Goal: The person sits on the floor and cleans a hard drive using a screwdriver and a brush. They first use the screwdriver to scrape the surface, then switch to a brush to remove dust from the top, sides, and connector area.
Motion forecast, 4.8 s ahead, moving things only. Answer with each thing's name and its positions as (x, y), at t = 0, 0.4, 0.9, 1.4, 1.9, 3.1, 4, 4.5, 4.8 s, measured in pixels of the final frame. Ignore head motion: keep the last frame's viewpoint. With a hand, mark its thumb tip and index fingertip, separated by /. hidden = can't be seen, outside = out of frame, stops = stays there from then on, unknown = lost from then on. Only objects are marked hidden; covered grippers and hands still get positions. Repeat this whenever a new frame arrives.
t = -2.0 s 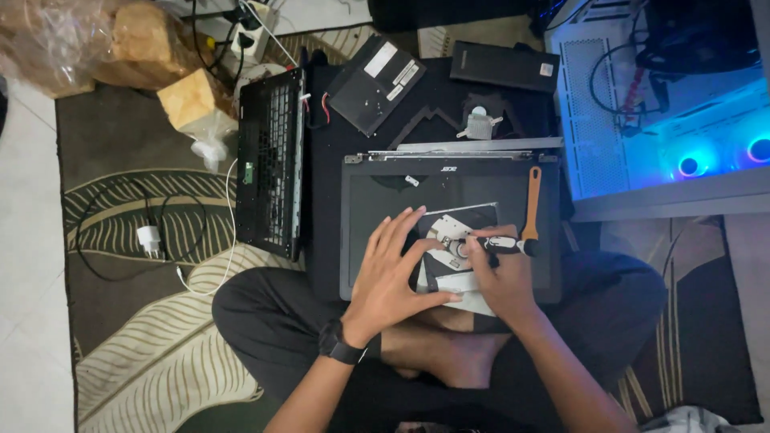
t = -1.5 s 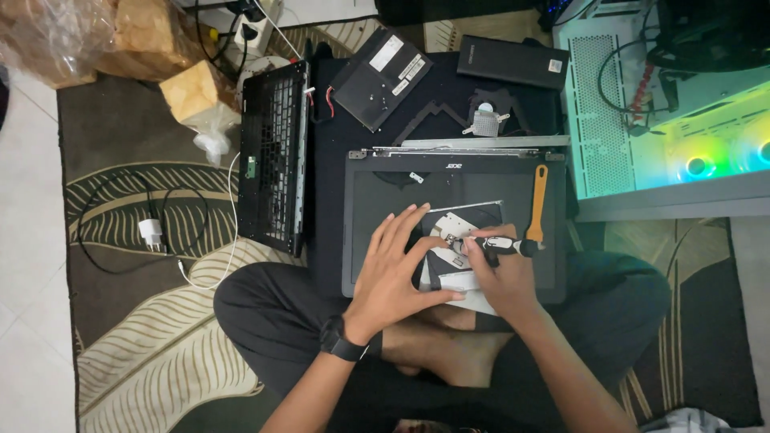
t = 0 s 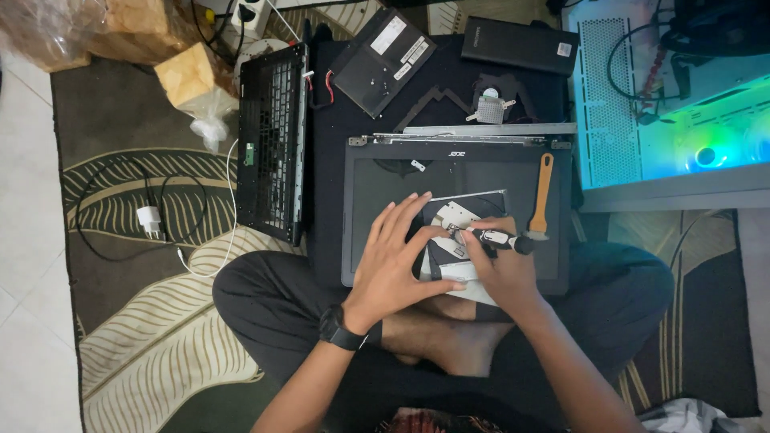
black and white screwdriver: (499, 238) (501, 240) (510, 236) (514, 232) (515, 230) (516, 230) (536, 242) (527, 236) (526, 238)
left hand: (465, 289)/(447, 235) (464, 288)/(447, 235) (464, 288)/(442, 234) (467, 289)/(453, 228) (467, 287)/(456, 230) (468, 293)/(457, 222) (467, 294)/(448, 213) (469, 295)/(448, 213) (480, 252)/(474, 199)
right hand: (467, 232)/(475, 223) (469, 232)/(480, 223) (477, 229)/(484, 223) (486, 226)/(489, 220) (492, 223)/(490, 219) (486, 225)/(486, 222) (509, 232)/(503, 230) (500, 224)/(496, 226) (496, 232)/(497, 232)

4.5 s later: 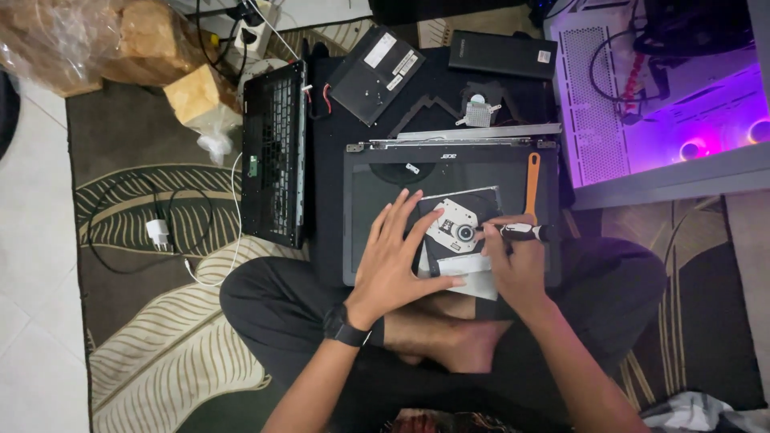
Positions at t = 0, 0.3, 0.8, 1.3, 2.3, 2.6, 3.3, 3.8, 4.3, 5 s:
left hand: (464, 288)/(441, 209) (472, 245)/(464, 195) (472, 235)/(466, 192) (466, 232)/(467, 191) (470, 235)/(468, 196) (466, 224)/(469, 197) (474, 234)/(471, 197) (473, 235)/(469, 197) (473, 233)/(475, 198) (473, 236)/(475, 201)

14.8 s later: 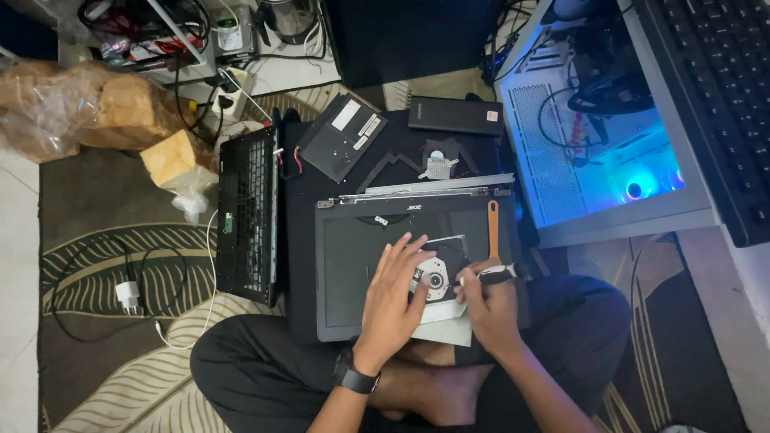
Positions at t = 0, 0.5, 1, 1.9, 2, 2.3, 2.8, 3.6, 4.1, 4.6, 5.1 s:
black and white screwdriver: (493, 273) (492, 287) (485, 179) (469, 175) stops
orange-handled brush: (493, 236) (493, 236) (493, 236) (493, 236) (493, 236) (504, 240) (471, 266) (435, 297) (395, 260) (476, 252) (476, 299)
left hand: (426, 276)/(436, 255) (438, 284)/(437, 259) (441, 282)/(436, 262) (421, 276)/(419, 266) (413, 280)/(414, 271) (429, 324)/(410, 264) (434, 333)/(408, 255) (433, 328)/(398, 248) (434, 334)/(385, 243) (436, 331)/(390, 246) (428, 334)/(399, 253)
right hand: (469, 271)/(465, 279) (466, 279)/(458, 293) (489, 188)/(499, 173) (492, 232)/(518, 245) (488, 245)/(518, 258) (498, 251)/(512, 264) (457, 275)/(462, 270) (417, 311)/(426, 306) (392, 271)/(397, 266) (477, 259)/(478, 255) (469, 305)/(468, 302)

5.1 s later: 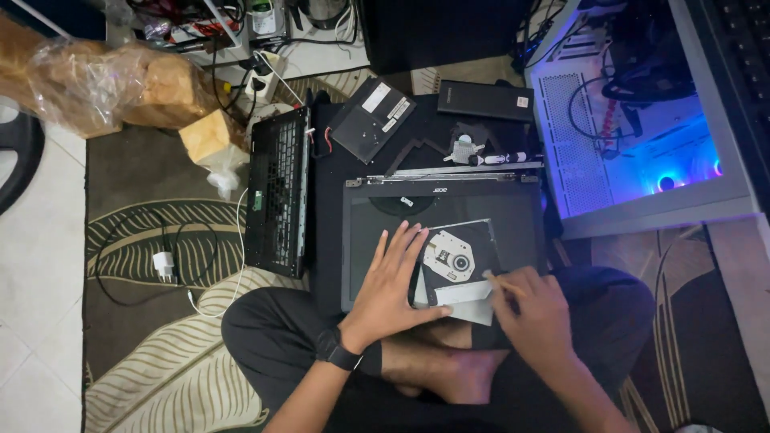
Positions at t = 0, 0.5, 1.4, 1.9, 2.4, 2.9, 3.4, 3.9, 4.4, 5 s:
orange-handled brush: (500, 283) (482, 287) (449, 233) (461, 231) (484, 225) (460, 268) (494, 256) (538, 249) (545, 254) (523, 295)
left hand: (453, 311)/(428, 232) (452, 303)/(426, 229) (456, 303)/(419, 223) (459, 307)/(421, 227) (460, 307)/(421, 225) (457, 308)/(420, 226) (458, 309)/(425, 228) (463, 323)/(448, 249) unknown
right hand: (493, 287)/(493, 284) (480, 294)/(480, 290) (446, 234)/(442, 235) (463, 235)/(452, 236) (473, 230)/(473, 235) (462, 279)/(446, 280) (488, 270)/(481, 267) (516, 255)/(512, 249) (525, 255)/(517, 252) (500, 281)/(530, 286)

